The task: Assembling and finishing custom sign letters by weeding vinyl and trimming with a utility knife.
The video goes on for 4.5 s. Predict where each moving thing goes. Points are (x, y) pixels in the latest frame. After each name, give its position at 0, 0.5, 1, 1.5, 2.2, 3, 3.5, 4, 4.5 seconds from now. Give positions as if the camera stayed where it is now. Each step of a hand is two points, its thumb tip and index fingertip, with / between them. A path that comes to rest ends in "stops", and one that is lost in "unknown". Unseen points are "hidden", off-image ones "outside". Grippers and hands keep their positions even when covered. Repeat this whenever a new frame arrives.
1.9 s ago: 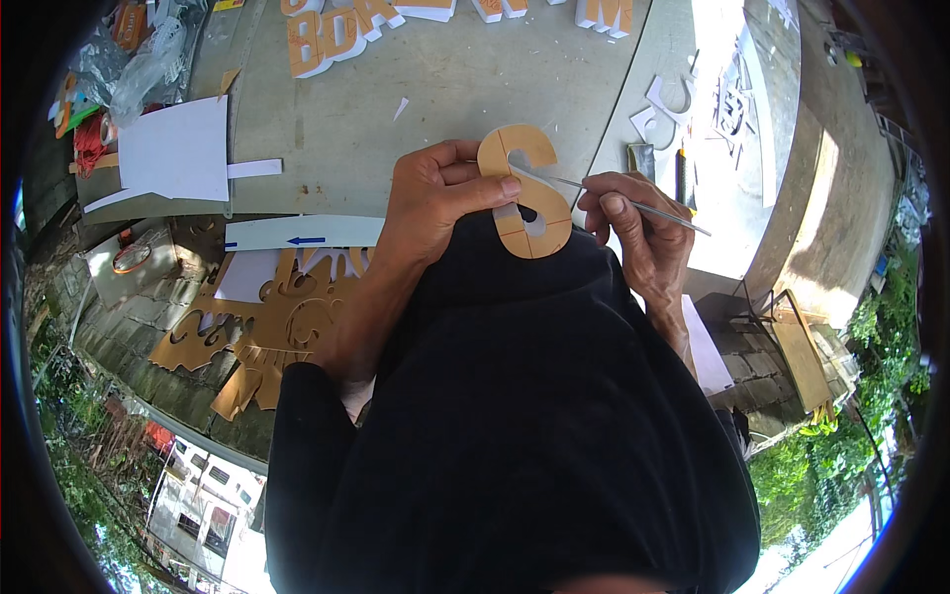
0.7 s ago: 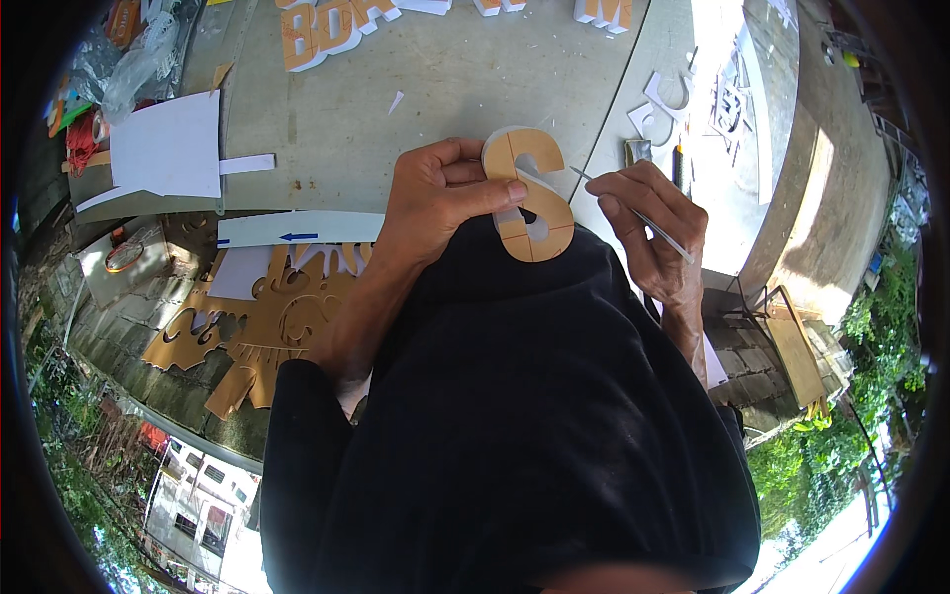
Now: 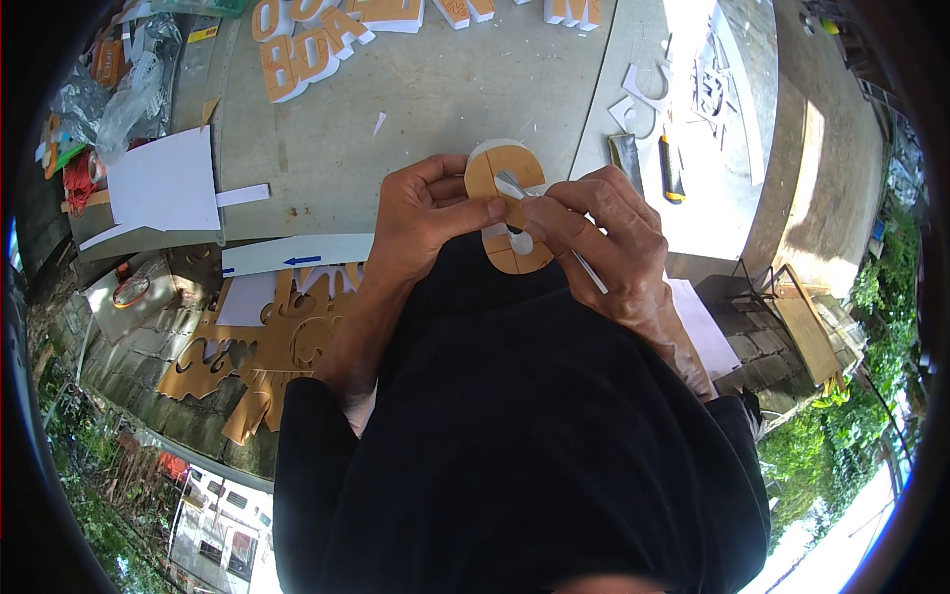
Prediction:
brown-faced 3D letter S with white sides: (509, 206) (507, 208) (508, 211) (511, 208) (509, 207) (514, 208) (514, 208) (513, 201) (497, 167)
thin metal needle file: (561, 238) (549, 234) (559, 227) (556, 230) (540, 233) (544, 241) (583, 231) (611, 267) (620, 253)
left hand: (500, 206)/(490, 167) (497, 207)/(489, 166) (497, 212)/(490, 168) (501, 203)/(493, 166) (503, 201)/(496, 167) (509, 208)/(500, 171) (506, 203)/(496, 169) (500, 194)/(494, 168) (475, 156)/(480, 145)
right hand: (534, 234)/(528, 204) (533, 237)/(524, 203) (536, 232)/(526, 206) (541, 231)/(529, 204) (542, 231)/(524, 200) (539, 240)/(528, 203) (557, 231)/(560, 211) (587, 269)/(588, 252) (611, 260)/(598, 234)

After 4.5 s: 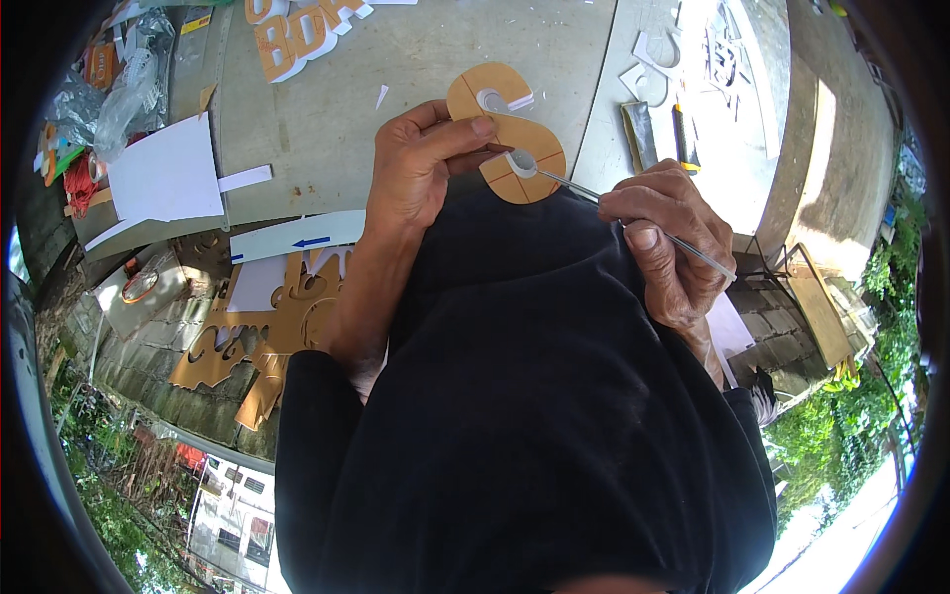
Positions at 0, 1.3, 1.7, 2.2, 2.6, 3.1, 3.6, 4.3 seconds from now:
brown-faced 3D letter S with white sides: (506, 134) (530, 111) (539, 119) (537, 143) (503, 127) (493, 127) (498, 135) (500, 137)
thin metal needle file: (641, 220) (599, 68) (569, 52) (593, 59) (666, 102) (597, 206) (570, 183) (556, 177)
left hand: (483, 123)/(487, 112) (519, 158)/(498, 35) (540, 168)/(535, 83) (540, 145)/(528, 116) (494, 114)/(490, 105) (481, 114)/(480, 108) (482, 122)/(481, 116) (486, 124)/(483, 115)
right hand: (632, 227)/(616, 200) (589, 152)/(578, 82) (587, 154)/(566, 88) (569, 129)/(550, 63) (647, 170)/(641, 94) (580, 211)/(561, 181) (551, 193)/(554, 166) (542, 184)/(550, 156)

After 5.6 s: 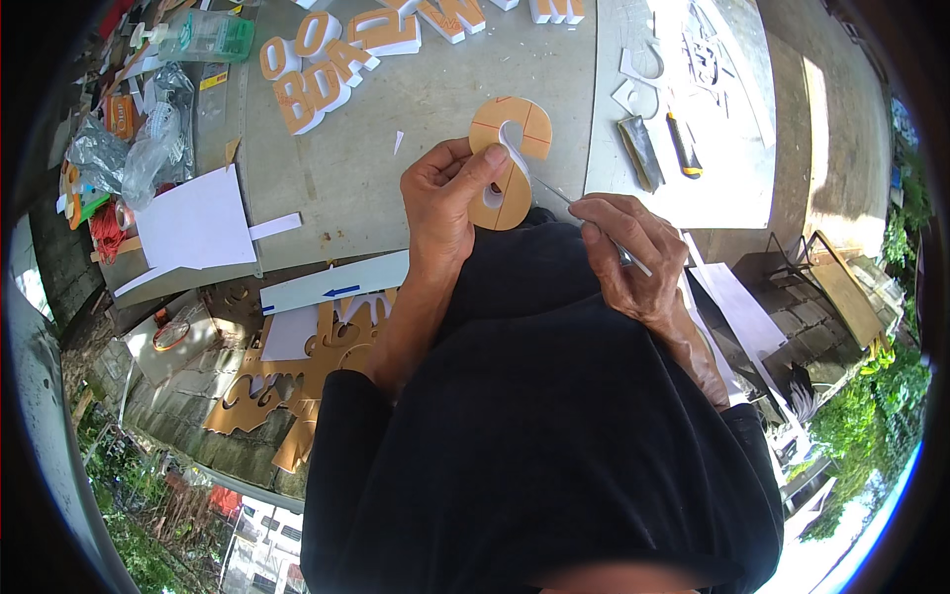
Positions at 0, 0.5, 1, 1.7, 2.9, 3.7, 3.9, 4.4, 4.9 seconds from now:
brown-faced 3D letter S with white sides: (508, 162) (507, 160) (517, 164) (517, 169) (513, 169) (539, 181) (551, 184) (575, 194) (550, 211)
thin metal needle file: (594, 224) (610, 246) (569, 181) (551, 190) (646, 151) (684, 125) (654, 117) (660, 158) (625, 139)
left hand: (493, 152)/(491, 144) (495, 151)/(490, 142) (506, 155)/(498, 142) (507, 160)/(499, 147) (506, 171)/(495, 144) (555, 224)/(525, 159) (571, 226)/(541, 156) (591, 236)/(555, 127) (543, 225)/(531, 163)
right hand: (588, 223)/(583, 208) (594, 233)/(591, 222) (559, 193)/(559, 167) (548, 203)/(538, 173) (651, 152)/(636, 146) (667, 149)/(647, 119) (646, 157)/(630, 112) (622, 224)/(627, 136) (624, 170)/(613, 143)

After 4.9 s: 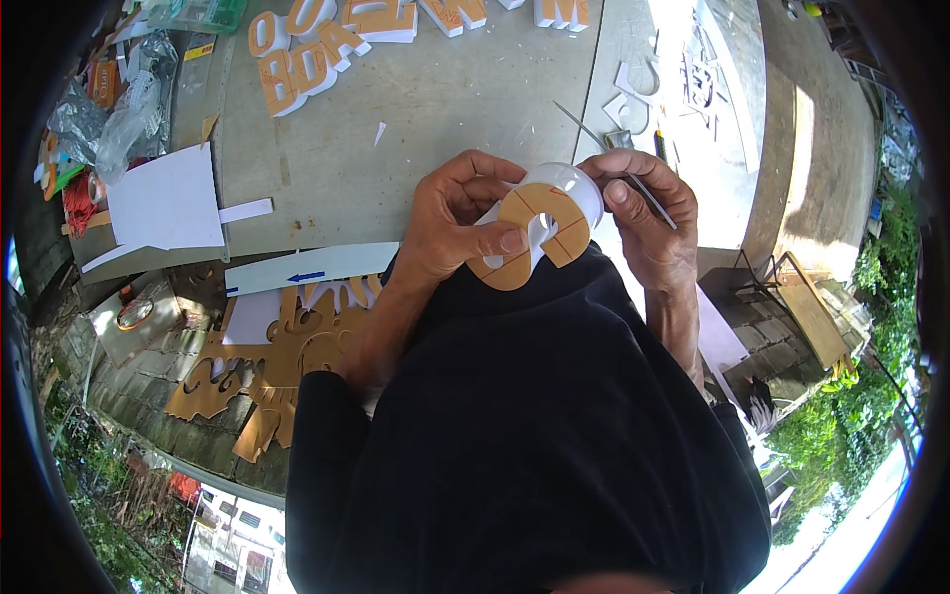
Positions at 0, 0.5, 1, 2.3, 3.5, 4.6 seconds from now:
brown-faced 3D letter S with white sides: (534, 226) (540, 230) (539, 235) (562, 245) (549, 236) (517, 192)
thin metal needle file: (619, 162) (605, 180) (601, 181) (683, 190) (684, 199) (630, 247)
left hand: (526, 239)/(519, 173) (527, 238)/(520, 184) (528, 243)/(523, 193) (559, 269)/(566, 193) (552, 251)/(547, 186) (516, 191)/(505, 141)
right hand: (614, 192)/(606, 163) (611, 194)/(596, 178) (608, 204)/(594, 182) (698, 204)/(657, 180) (680, 190)/(650, 193) (610, 235)/(621, 224)

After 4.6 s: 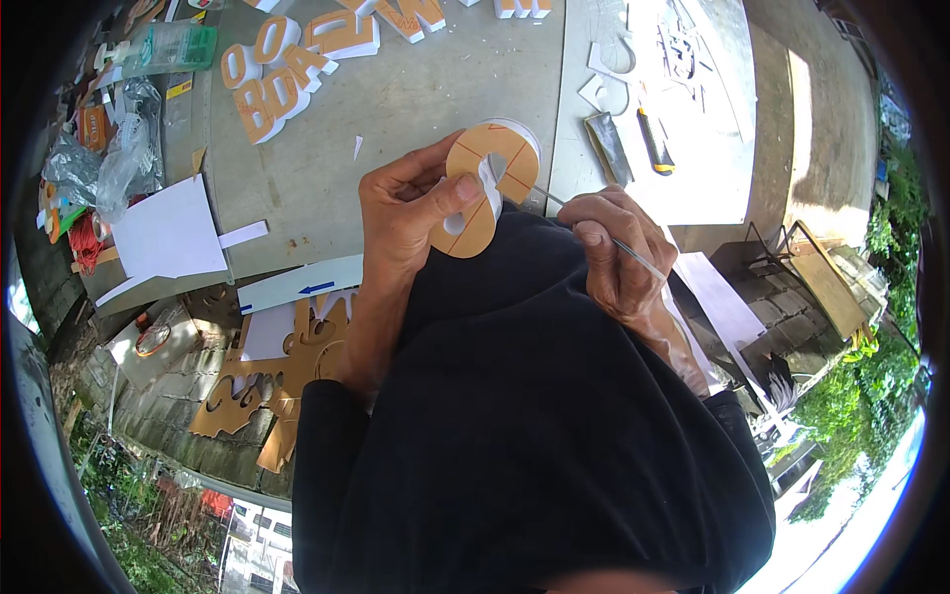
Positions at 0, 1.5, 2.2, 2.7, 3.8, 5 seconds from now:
brown-faced 3D letter S with white sides: (481, 186) (492, 165) (502, 150) (498, 161) (563, 173) (482, 127)
thin metal needle file: (597, 229) (590, 189) (625, 141) (588, 154) (682, 137) (551, 110)
left hand: (476, 184)/(465, 136) (479, 155)/(464, 115) (500, 133)/(491, 107) (500, 142)/(496, 128) (542, 220)/(521, 161) (466, 143)/(464, 137)
right hand: (573, 219)/(584, 206) (557, 187)/(568, 168) (623, 105)/(591, 107) (541, 120)/(552, 143) (658, 152)/(631, 124) (519, 104)/(525, 117)

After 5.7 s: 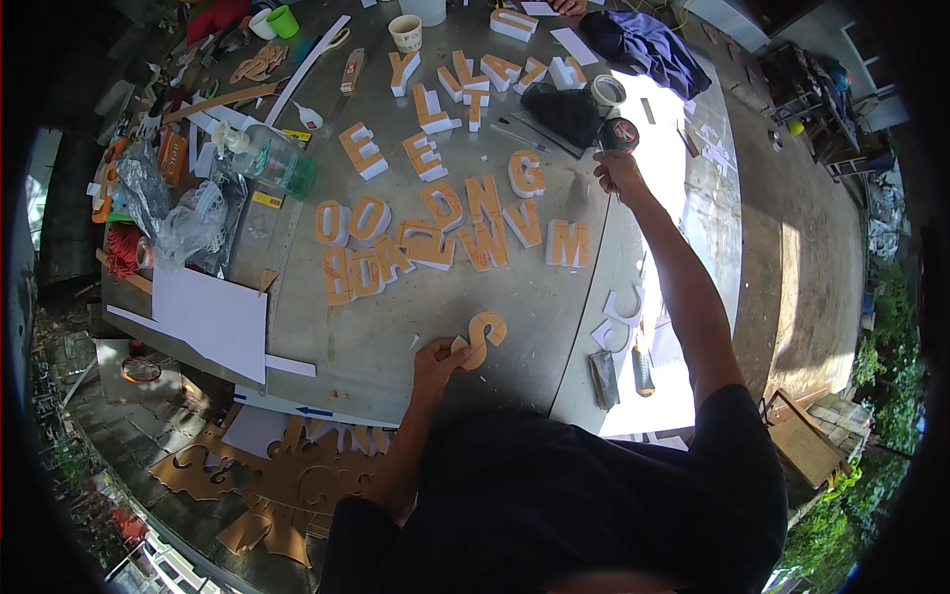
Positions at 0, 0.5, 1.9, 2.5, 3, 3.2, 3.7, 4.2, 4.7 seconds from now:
brown-faced 3D letter S with white sides: (479, 340) (478, 347) (558, 291) (535, 270) stops
flat white letter S cutout: hidden hidden (481, 337) (522, 374) (554, 370) (560, 369) (552, 368) (506, 361) (508, 356)
folded dark sandpaper: (603, 379) (603, 379) (603, 379) (603, 381) (623, 375) (649, 373) (644, 380) stops
yellow and black utility knife: (641, 367) (641, 367) (641, 367) (641, 367) (641, 367) (665, 367) stops
left hand: (467, 349)/(462, 343) (467, 356)/(462, 350) (465, 338)/(466, 338) (506, 367)/(511, 359) (539, 364)/(544, 356) (544, 366)/(548, 357) (538, 367)/(540, 359) (491, 361)/(493, 336) (506, 373)/(508, 343)
right hand: (599, 156)/(593, 156) (640, 63)/(647, 55) (557, 313)/(591, 293) (619, 392)/(623, 385) (608, 385)/(630, 367) (631, 380)/(650, 370) (559, 404)/(580, 393) (601, 381)/(607, 371) (617, 320)/(615, 315)

